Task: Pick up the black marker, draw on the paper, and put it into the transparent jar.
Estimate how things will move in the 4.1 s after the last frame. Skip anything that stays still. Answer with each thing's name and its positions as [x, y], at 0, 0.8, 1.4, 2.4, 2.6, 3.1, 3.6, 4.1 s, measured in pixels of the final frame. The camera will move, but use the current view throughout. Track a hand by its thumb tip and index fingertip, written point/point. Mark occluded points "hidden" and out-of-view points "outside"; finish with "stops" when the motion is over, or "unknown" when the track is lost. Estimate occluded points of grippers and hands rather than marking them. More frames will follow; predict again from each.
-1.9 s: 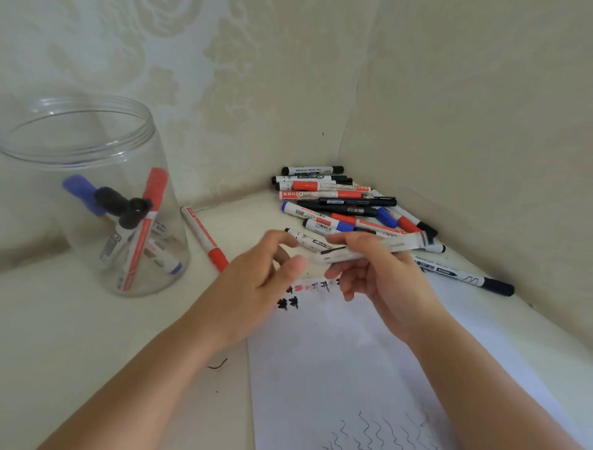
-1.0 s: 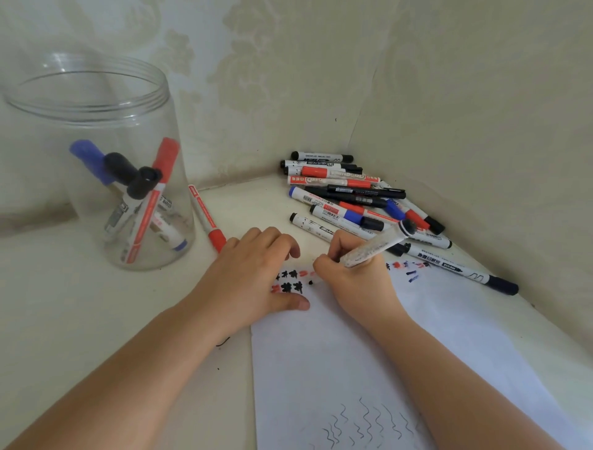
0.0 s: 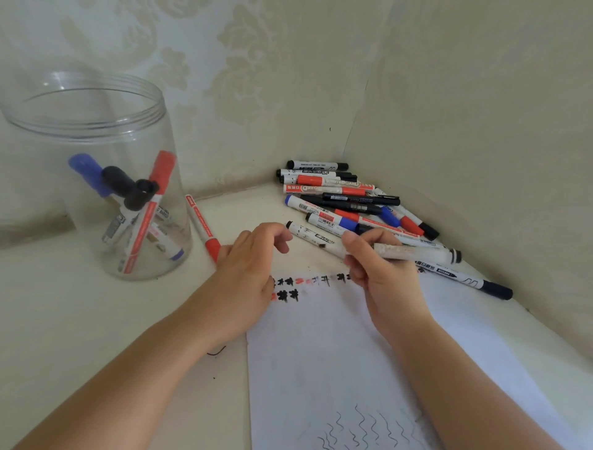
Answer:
white marker with black cap and black label band: [394, 252] [357, 263] [356, 245] [245, 221] [259, 214] [259, 214] [289, 212] [244, 216]
white marker with black cap: [329, 242] [329, 242] [329, 242] [367, 243] [354, 262] [356, 263] [400, 245] [384, 248]
left hand: [260, 273]/[293, 239] [312, 287]/[318, 251] [319, 274]/[323, 254] [289, 240]/[285, 224] [330, 279]/[319, 268] [335, 282]/[324, 282] [292, 229]/[305, 224] [281, 241]/[272, 230]
right hand: [339, 236]/[356, 249] [331, 245]/[329, 266] [331, 224]/[324, 252] [324, 256]/[332, 250] [315, 267]/[314, 267] [316, 254]/[330, 278] [369, 229]/[355, 242] [332, 243]/[345, 260]

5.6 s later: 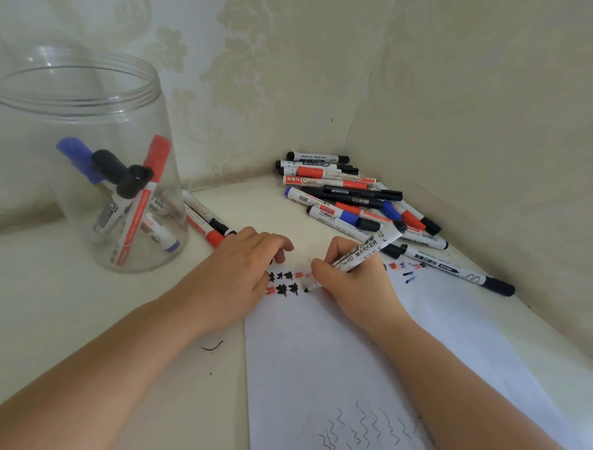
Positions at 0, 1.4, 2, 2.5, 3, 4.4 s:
white marker with black cap: [358, 256] [352, 256] [282, 174] [243, 209] [224, 209] [222, 213]
black-capped whiteboard marker: [350, 230] [350, 230] [350, 230] [350, 230] [355, 230] [385, 245]
left hand: [262, 264]/[294, 242] [310, 281]/[289, 275] [268, 224]/[281, 203] [279, 237]/[264, 212] [273, 234]/[264, 226] [339, 276]/[331, 282]
right hand: [312, 264]/[330, 276] [318, 240]/[339, 264] [314, 237]/[322, 234] [362, 244]/[365, 227] [361, 238]/[364, 225] [328, 246]/[337, 269]

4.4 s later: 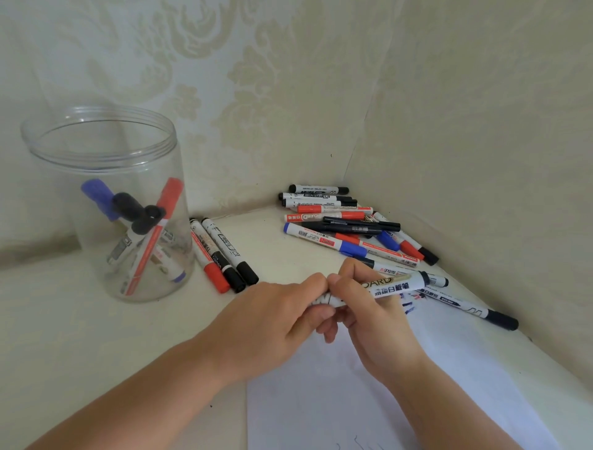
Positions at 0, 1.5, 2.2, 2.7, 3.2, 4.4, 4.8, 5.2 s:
black-capped whiteboard marker: [371, 289] [355, 293] [380, 285] [380, 283] [379, 290] [368, 284] [374, 287] [355, 288]
left hand: [336, 310]/[329, 315] [271, 289]/[295, 274] [283, 291]/[296, 258] [280, 293]/[291, 270] [280, 293]/[288, 282] [284, 295]/[292, 281] [287, 295]/[291, 277] [306, 298]/[303, 286]
right hand: [326, 279]/[334, 302] [317, 295]/[334, 305] [332, 281]/[346, 293] [323, 276]/[336, 283] [321, 291]/[337, 300] [326, 295]/[347, 305] [327, 270]/[347, 291] [311, 287]/[313, 285]

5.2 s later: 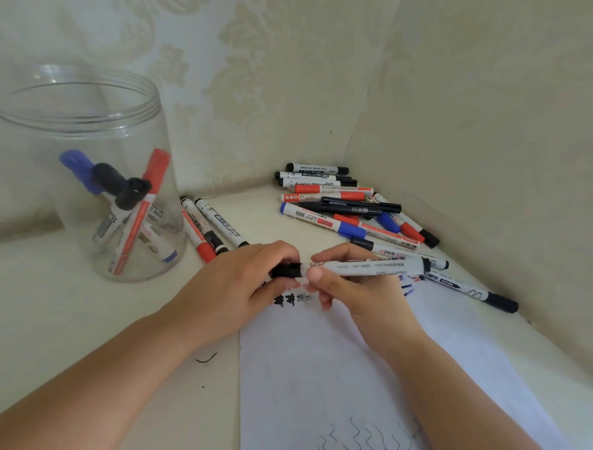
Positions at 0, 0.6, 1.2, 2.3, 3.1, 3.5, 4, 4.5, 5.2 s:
black-capped whiteboard marker: [354, 268] [356, 262] [239, 221] [216, 203] [228, 223] stops
black-capped whiteboard marker: [399, 253] [399, 253] [396, 254] [376, 236] [365, 271] [400, 256] [380, 263] [379, 265] [403, 261]
left hand: [302, 279]/[299, 267] [314, 284]/[310, 276] [275, 254]/[256, 235] [267, 246]/[268, 225] [325, 289]/[317, 288] [283, 251]/[287, 233] [304, 314]/[306, 259] [306, 312]/[311, 245] [272, 269]/[303, 239]
right hand: [308, 268]/[310, 266] [333, 241]/[316, 268] [380, 256]/[379, 234] [351, 247]/[338, 238] [320, 265]/[334, 283] [347, 243]/[353, 262] [332, 274]/[350, 284] [329, 277]/[349, 286] [345, 250]/[360, 259]

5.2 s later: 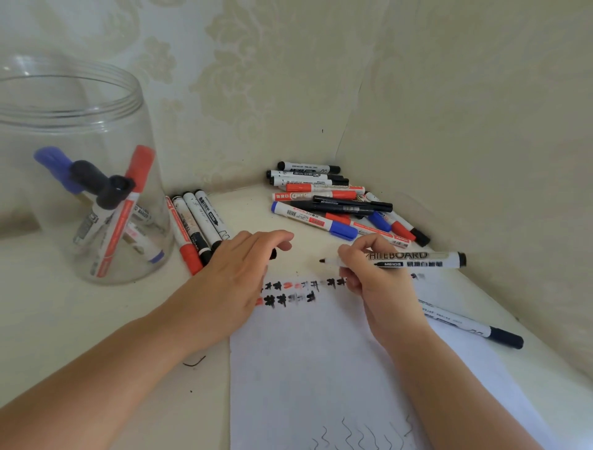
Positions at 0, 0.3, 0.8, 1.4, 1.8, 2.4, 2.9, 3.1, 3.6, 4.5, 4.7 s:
black-capped whiteboard marker: [394, 260] [361, 264] [355, 268] [364, 263] [366, 250] [2, 8] [104, 131] [110, 142] [125, 166] stops
black-capped whiteboard marker: [460, 323] [460, 323] [460, 323] [460, 323] [460, 323] [460, 323] [460, 323] [460, 323] [460, 323] [378, 266] [379, 268]
left hand: [262, 269]/[294, 239] [280, 281]/[293, 234] [284, 293]/[300, 255] [301, 281]/[312, 266] [315, 265]/[335, 237] outside [106, 91]/[114, 131] [152, 104]/[141, 87] [333, 350]/[329, 285] [331, 290]/[345, 286] [336, 294]/[347, 282]
right hand: [336, 249]/[351, 259] [323, 255]/[324, 263] [322, 249]/[340, 273] [327, 239]/[348, 269] [344, 220]/[336, 262] [292, 258]/[285, 277] [289, 250]/[290, 272] [293, 248]/[295, 266] [361, 265]/[363, 248] [322, 260]/[333, 270] [329, 252]/[346, 276]

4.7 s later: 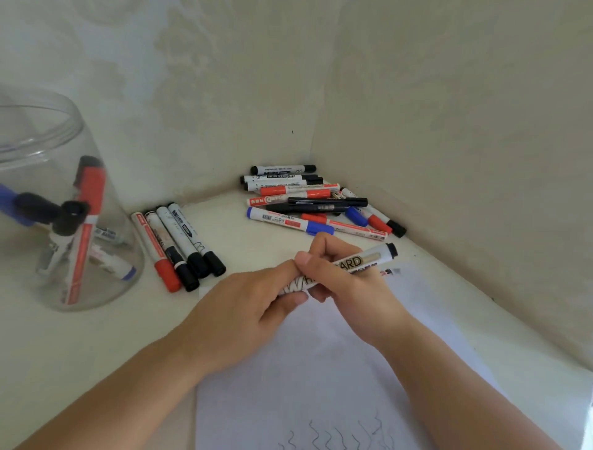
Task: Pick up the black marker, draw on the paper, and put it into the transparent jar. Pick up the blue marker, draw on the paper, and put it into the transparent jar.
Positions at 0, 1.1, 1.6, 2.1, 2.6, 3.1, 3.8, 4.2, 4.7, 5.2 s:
black-capped whiteboard marker: [334, 270] [342, 263] [349, 262] [346, 262] [364, 260] [336, 278] [344, 276] [330, 259] [174, 231] [205, 232]
left hand: [307, 295]/[318, 282] [297, 339]/[281, 274] [298, 339]/[280, 273] [297, 338]/[282, 268] [274, 283]/[285, 244] [290, 316]/[306, 264] [311, 313]/[281, 320] [292, 285]/[299, 257] [217, 248]/[199, 223] [240, 272]/[240, 255]
right hand: [296, 255]/[313, 277] [301, 271]/[319, 283] [306, 270]/[325, 280] [306, 273]/[326, 282] [314, 255]/[331, 262] [311, 260]/[306, 286] [315, 261]/[330, 287] [309, 229]/[304, 262] [290, 344]/[292, 283] [292, 222]/[289, 212]

